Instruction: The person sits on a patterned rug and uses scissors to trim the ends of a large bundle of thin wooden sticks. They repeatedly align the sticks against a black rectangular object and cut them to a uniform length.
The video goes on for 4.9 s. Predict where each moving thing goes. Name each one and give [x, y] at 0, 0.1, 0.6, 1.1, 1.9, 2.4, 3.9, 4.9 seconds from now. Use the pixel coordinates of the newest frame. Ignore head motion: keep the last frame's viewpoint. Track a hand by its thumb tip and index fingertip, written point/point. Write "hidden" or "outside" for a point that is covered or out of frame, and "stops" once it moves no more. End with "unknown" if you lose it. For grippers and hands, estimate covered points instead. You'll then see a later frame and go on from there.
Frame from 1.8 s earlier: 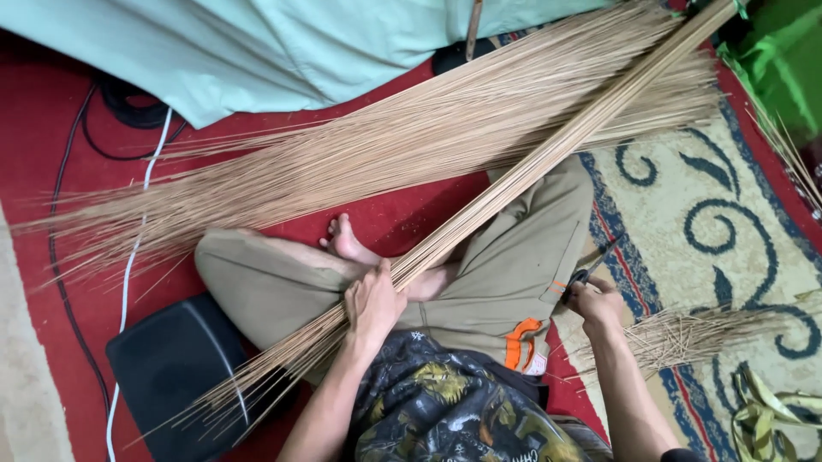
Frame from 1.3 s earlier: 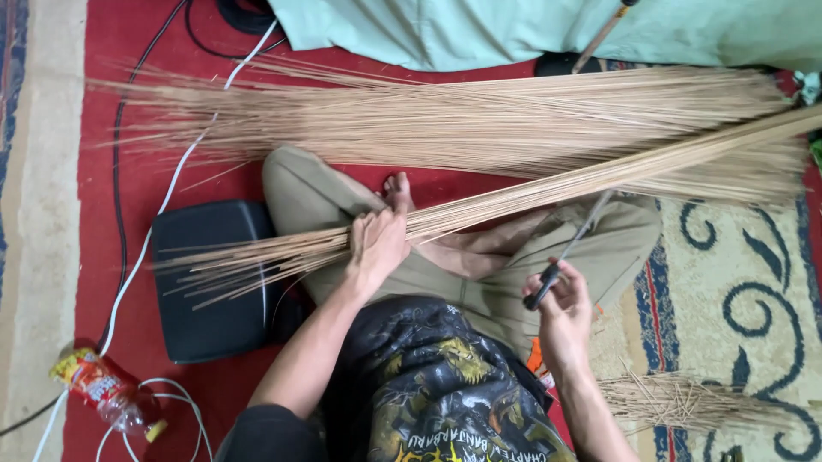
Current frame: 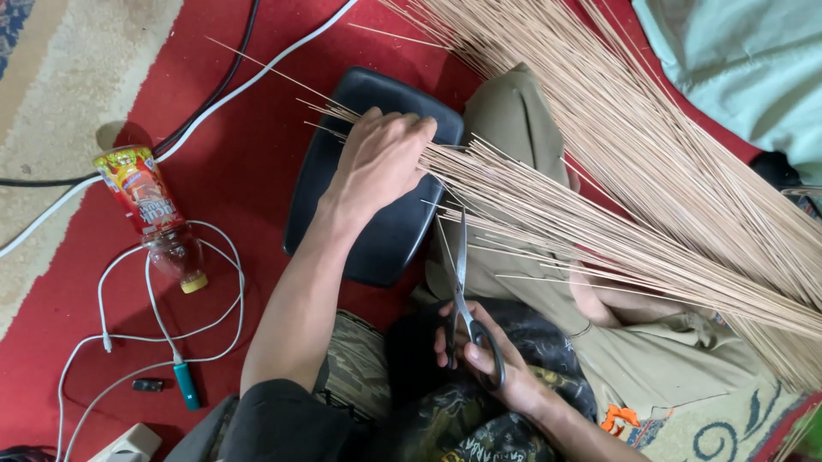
black-handled scissors: [460, 298] [454, 289] [445, 275] [441, 275] [440, 283] [431, 324] [653, 162] [589, 237]
slim bundle of thin wooden sticks: [616, 244] [612, 236] [596, 226] [593, 227] [597, 232] [612, 231] [608, 239] [590, 304]
left hand: [420, 168]/[429, 126] [419, 170]/[428, 131] [421, 167]/[433, 130] [406, 167]/[443, 115] [412, 178]/[467, 131] [483, 166]/[478, 94] [476, 158]/[473, 137] [453, 234]/[446, 236]
right hand: [468, 348]/[441, 315] [458, 338]/[436, 305] [444, 303]/[429, 281] [447, 304]/[427, 280] [439, 313]/[422, 288] [430, 356]/[416, 331] [599, 180]/[650, 159] [571, 259]/[588, 236]

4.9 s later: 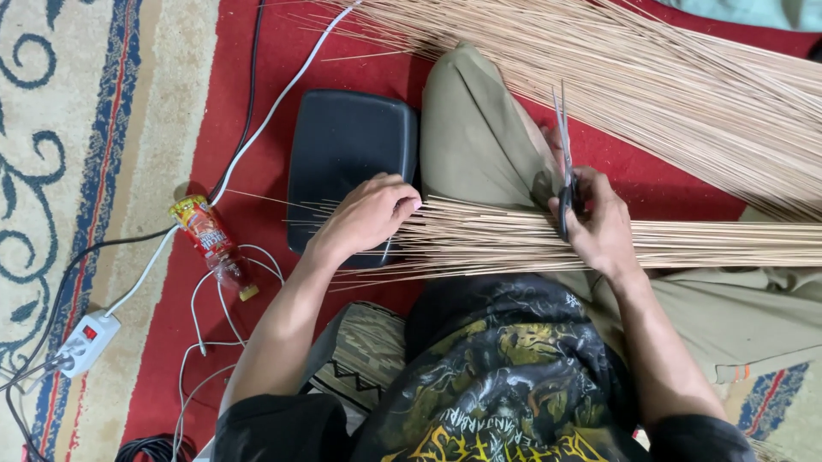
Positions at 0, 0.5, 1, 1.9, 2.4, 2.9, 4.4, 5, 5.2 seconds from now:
black-handled scissors: [568, 177] [571, 203] [458, 257] [429, 252] [422, 244] [420, 242] [421, 244] [468, 228] [513, 214]
slim bundle of thin wooden sticks: [578, 244] [617, 228] [614, 228] [609, 227] [605, 229] [603, 229] [596, 228] [644, 238] [644, 238]
left hand: [416, 202]/[417, 207] [416, 177]/[396, 198] [417, 189]/[416, 189] [416, 186]/[413, 186] [415, 184]/[414, 185] [415, 183]/[414, 184] [414, 176]/[414, 178] [433, 154]/[440, 152] [476, 161]/[483, 159]
right hand: [552, 204]/[571, 178] [535, 233]/[563, 200] [452, 272]/[448, 261] [416, 268]/[418, 268] [407, 258]/[410, 258] [400, 255]/[409, 253] [405, 257]/[411, 253] [450, 255]/[454, 235] [487, 242]/[500, 221]

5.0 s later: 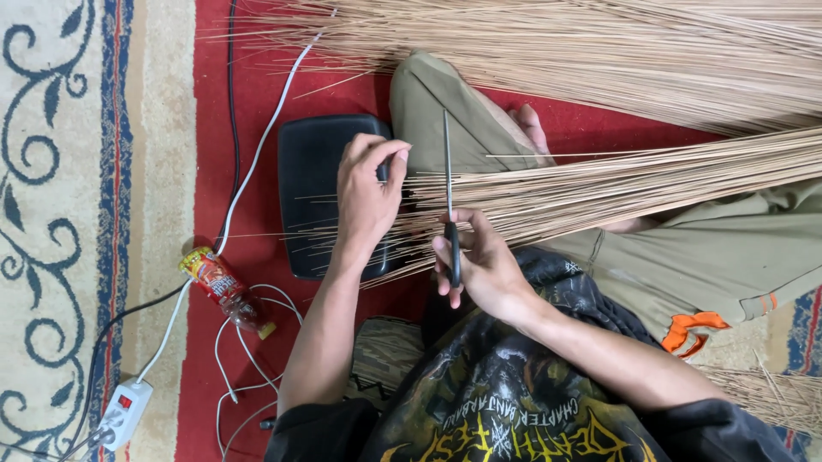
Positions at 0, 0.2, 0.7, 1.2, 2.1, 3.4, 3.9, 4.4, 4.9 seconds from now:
black-handled scissors: [450, 212] [488, 189] [612, 118] [660, 109] [618, 96] [546, 158] [472, 218] [454, 239] [443, 261]
slim bundle of thin wooden sticks: [578, 194] [578, 194] [578, 194] [578, 194] [578, 194] [578, 194] [566, 188] [550, 182] [547, 183]
left hand: [401, 151]/[408, 148] [443, 147]/[449, 145] [541, 154]/[554, 153] [597, 141]/[607, 140] [589, 132]/[583, 136] [424, 192]/[424, 186] [413, 187]/[417, 187] [411, 177]/[413, 176] [410, 176]/[413, 179]
right hand: [436, 240]/[439, 223] [469, 220]/[479, 199] [568, 150]/[605, 125] [616, 137]/[649, 117] [614, 130]/[624, 101] [531, 199]/[545, 163] [460, 252]/[468, 224] [444, 267]/[451, 247] [437, 289]/[440, 273]

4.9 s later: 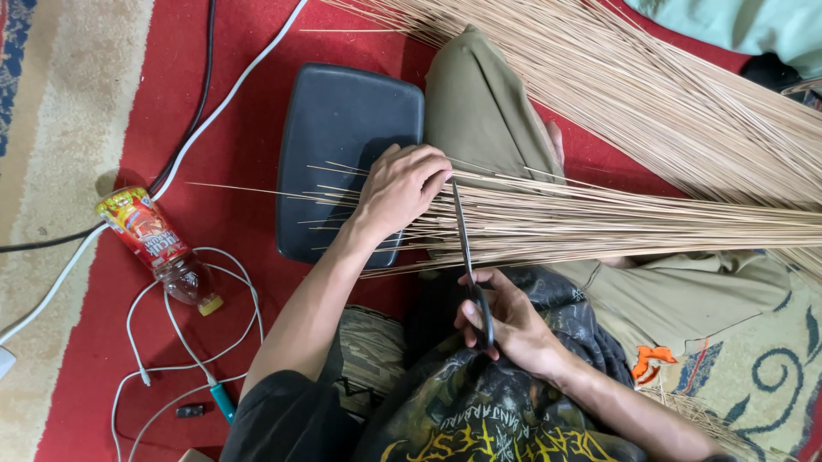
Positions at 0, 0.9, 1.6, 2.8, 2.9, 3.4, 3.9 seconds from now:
black-handled scissors: [469, 273] [458, 266] [445, 249] stops
slim bundle of thin wooden sticks: [604, 222] [594, 224] [585, 220] [582, 221] [584, 220] [576, 214] [573, 214]
left hand: [449, 173]/[449, 176] [438, 173]/[446, 175] [435, 169]/[447, 157] stops
right hand: [463, 304]/[459, 284] [455, 289]/[445, 279] [440, 271]/[433, 262] [434, 262]/[428, 256] [433, 263]/[427, 255] [433, 269]/[432, 258] [426, 268]/[431, 257]

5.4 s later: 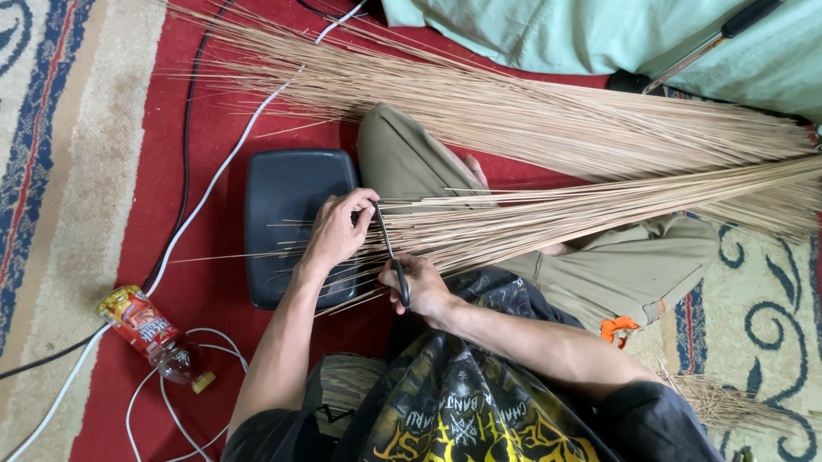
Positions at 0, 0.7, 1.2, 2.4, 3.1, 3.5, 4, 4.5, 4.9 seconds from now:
black-handled scissors: [389, 253] [389, 250] [405, 233] [545, 172] [556, 142] [530, 154] [560, 137] [535, 162] [495, 192]
slim bundle of thin wooden sticks: [533, 219] [530, 219] [558, 228] [558, 228] [558, 228] [558, 228] [558, 228] [558, 228] [534, 221]
left hand: [370, 210]/[379, 201] [367, 208]/[373, 193] [362, 199]/[369, 184] [520, 193]/[541, 172] [523, 165]/[523, 165] [507, 175]/[502, 175] [502, 178]/[501, 168] [477, 187]/[478, 171] [410, 208]/[401, 197]
right hand: [380, 277]/[380, 277] [378, 271]/[378, 269] [393, 260]/[392, 246] [522, 200]/[529, 176] [547, 161]/[551, 149] [531, 176]/[530, 165] [556, 154]/[559, 143] [528, 189]/[532, 170] [490, 222]/[490, 200]

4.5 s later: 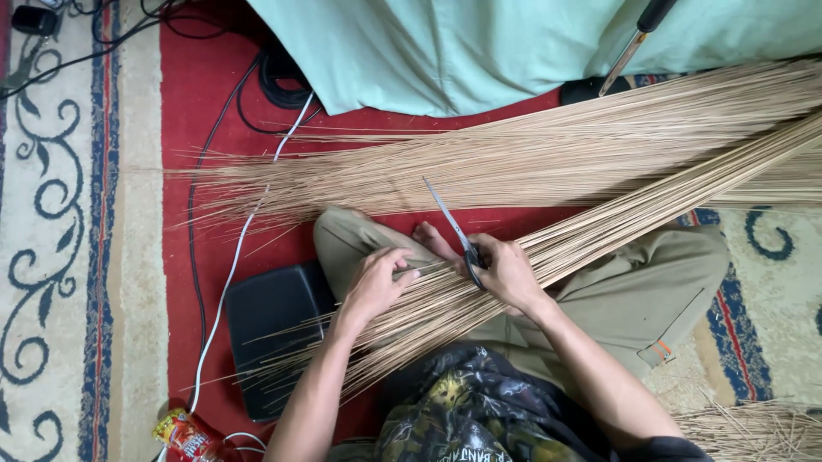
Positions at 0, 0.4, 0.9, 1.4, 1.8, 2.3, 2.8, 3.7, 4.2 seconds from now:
black-handled scissors: [461, 239] [420, 284] [362, 362] [363, 376] [349, 383] [349, 382] [343, 376] [345, 365] [347, 366]
slim bundle of thin wooden sticks: [546, 258] [526, 258] [506, 262] [509, 261] [510, 259] [504, 258] stops
left hand: [413, 274]/[414, 256] [355, 311]/[351, 298] [340, 319]/[338, 316] [332, 322]/[336, 312] [328, 320]/[331, 314] stops
right hand: [458, 269]/[462, 245] [418, 316]/[419, 290] [359, 405]/[360, 373] [351, 416]/[361, 398] [336, 400]/[353, 408] [335, 396]/[353, 406] [327, 393]/[347, 400] [328, 387]/[342, 382] [329, 390]/[343, 384]

